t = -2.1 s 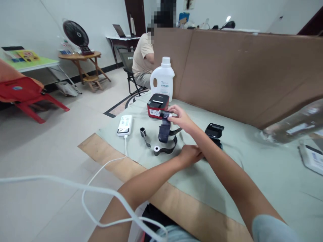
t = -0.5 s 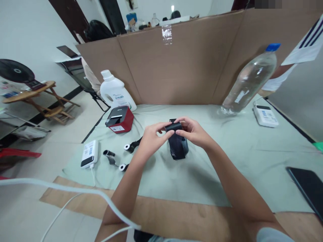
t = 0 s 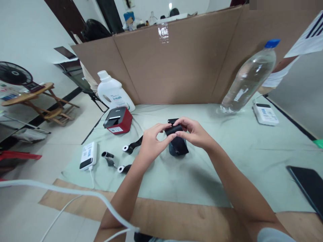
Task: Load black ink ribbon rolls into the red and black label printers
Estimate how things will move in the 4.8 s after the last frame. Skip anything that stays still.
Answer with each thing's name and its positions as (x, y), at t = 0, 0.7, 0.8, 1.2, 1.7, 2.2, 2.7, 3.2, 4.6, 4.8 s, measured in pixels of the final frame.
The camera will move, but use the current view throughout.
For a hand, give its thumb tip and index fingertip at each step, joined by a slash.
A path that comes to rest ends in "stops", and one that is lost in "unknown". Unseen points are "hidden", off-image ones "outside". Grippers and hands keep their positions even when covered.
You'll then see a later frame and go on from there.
black label printer: (178, 145) (178, 145) (178, 145) (178, 145) (178, 145) (174, 140) (175, 139) (176, 142) (242, 126) (242, 126)
black ink ribbon roll with white core: (174, 130) (168, 130) (168, 129) (168, 135) (168, 141) (175, 137) (176, 139) hidden hidden hidden
left hand: (174, 134)/(174, 127) (170, 133)/(168, 128) (171, 133)/(168, 127) (171, 149)/(170, 140) (169, 144)/(166, 137) (175, 151)/(169, 142) (174, 151)/(169, 144) (174, 153)/(170, 146) (108, 126)/(113, 127) (103, 122)/(105, 122)
right hand: (174, 132)/(174, 127) (173, 131)/(174, 123) (173, 127)/(175, 124) (169, 136)/(168, 131) (172, 144)/(167, 141) (179, 133)/(173, 131) (178, 122)/(177, 119) (176, 136)/(174, 130) (194, 117)/(201, 106) (134, 124)/(134, 118)

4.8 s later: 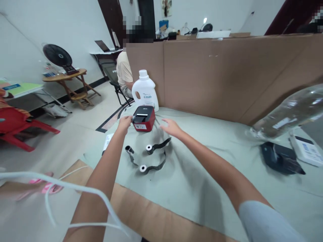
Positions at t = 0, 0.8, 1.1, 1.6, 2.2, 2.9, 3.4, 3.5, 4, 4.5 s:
red label printer with black lid: (144, 118) (182, 116) (209, 138) (208, 141) stops
right hand: (161, 127)/(161, 120) (178, 130)/(189, 112) (206, 151)/(219, 135) (205, 155)/(218, 139) (206, 155)/(219, 140) (222, 137)/(214, 136) (201, 138)/(200, 136) (202, 139)/(201, 136) (204, 136)/(201, 138) (203, 141)/(202, 140)

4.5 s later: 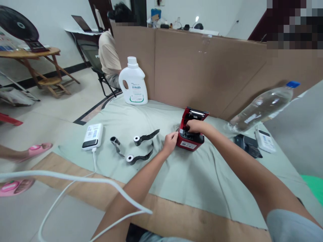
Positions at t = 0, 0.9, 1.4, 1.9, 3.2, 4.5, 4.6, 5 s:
red label printer with black lid: (191, 132) (189, 134) (186, 129) (184, 130) (190, 132) (194, 128) stops
black ink ribbon roll with white core: hidden (183, 111) (122, 123) (122, 140) (123, 133) stops
black ink ribbon roll with dark core: (116, 142) (116, 142) (116, 142) (116, 142) (177, 118) (192, 131) (191, 133) hidden
left hand: (178, 132)/(175, 139) (177, 132)/(175, 140) (178, 131)/(177, 139) (177, 132)/(176, 139) (178, 132)/(176, 140) (190, 137)/(193, 134) (191, 136)/(193, 135) (194, 136)/(194, 137)
right hand: (189, 132)/(188, 132) (181, 112)/(182, 111) (122, 125)/(122, 122) (125, 138)/(124, 135) (176, 120)/(177, 118) (206, 116)/(205, 113) (207, 116)/(204, 114) (203, 131)/(204, 126)

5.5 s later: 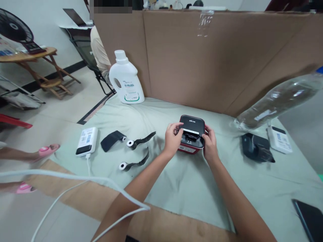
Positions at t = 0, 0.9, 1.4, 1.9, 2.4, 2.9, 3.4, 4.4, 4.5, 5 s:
black label printer: (256, 148) (256, 148) (256, 148) (256, 148) (256, 148) (256, 148) (254, 147) (186, 142) stops
red label printer with black lid: (191, 134) (190, 135) (190, 135) (166, 107) (133, 109) stops
black ink ribbon roll with white core: (116, 138) (116, 138) (116, 138) (116, 138) (116, 138) (115, 138) (119, 137) (116, 151) stops
left hand: (181, 129)/(183, 125) (180, 130)/(178, 126) (180, 131)/(180, 125) (154, 103)/(157, 98) (126, 106)/(128, 103) (122, 131)/(116, 126) (124, 138)/(116, 128) (120, 155)/(116, 140) (120, 157)/(116, 141) (115, 158)/(115, 144)
right hand: (202, 134)/(203, 125) (201, 135)/(202, 127) (203, 140)/(201, 131) (162, 123)/(176, 101) (131, 118)/(136, 105) (196, 120)/(203, 112) (251, 139)/(274, 140) (177, 139)/(190, 127) (176, 138)/(190, 127) (205, 135)/(212, 131)

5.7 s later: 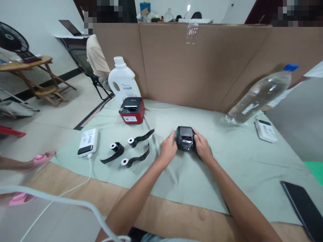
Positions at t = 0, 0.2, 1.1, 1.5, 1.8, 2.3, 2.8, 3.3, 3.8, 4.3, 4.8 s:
black label printer: (185, 138) (185, 138) (184, 139) (185, 138) (186, 135) (185, 136) (184, 134) (184, 131) (184, 131) (185, 131) (184, 134)
black ink ribbon roll with white core: hidden hidden hidden (186, 134) (186, 134) (187, 119) (142, 119) (135, 128) (132, 145) (133, 150) (133, 150)
left hand: (173, 143)/(176, 132) (172, 144)/(177, 131) (172, 144)/(177, 133) (180, 141)/(177, 132) stops
right hand: (195, 135)/(192, 129) (194, 136)/(191, 130) (194, 137)/(191, 132) (195, 131)/(191, 125) (191, 127)/(189, 125) (188, 123)/(187, 119) (147, 120)/(139, 116) (141, 127)/(131, 126) (137, 140)/(130, 147) (121, 143)/(118, 144) (112, 146)/(111, 144)

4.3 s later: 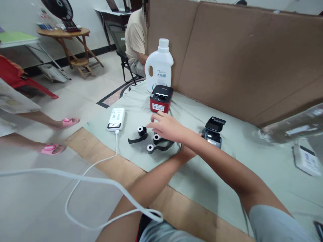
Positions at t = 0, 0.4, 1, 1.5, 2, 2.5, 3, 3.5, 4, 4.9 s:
black label printer: (212, 135) (212, 138) (214, 140) (212, 140) (210, 139) (215, 141) (211, 142) (211, 139) (276, 159) (286, 163)
black ink ribbon roll with white core: (142, 132) (141, 129) (226, 135) (213, 136) (210, 137) hidden hidden hidden hidden hidden
left hand: (204, 145)/(201, 134) (207, 144)/(201, 134) (202, 139)/(203, 133) (208, 148)/(209, 140) (213, 158)/(213, 147) (208, 151)/(212, 149) (208, 151)/(211, 150) (211, 155)/(215, 153) (212, 156)/(216, 155) (154, 97)/(155, 97)
right hand: (152, 130)/(148, 129) (140, 130)/(140, 128) (235, 132)/(230, 134) (218, 132)/(216, 133) (215, 134)/(213, 133) (223, 130)/(219, 129) (211, 137)/(210, 131) (201, 140)/(210, 131) (265, 153)/(281, 150) (162, 111)/(166, 100)

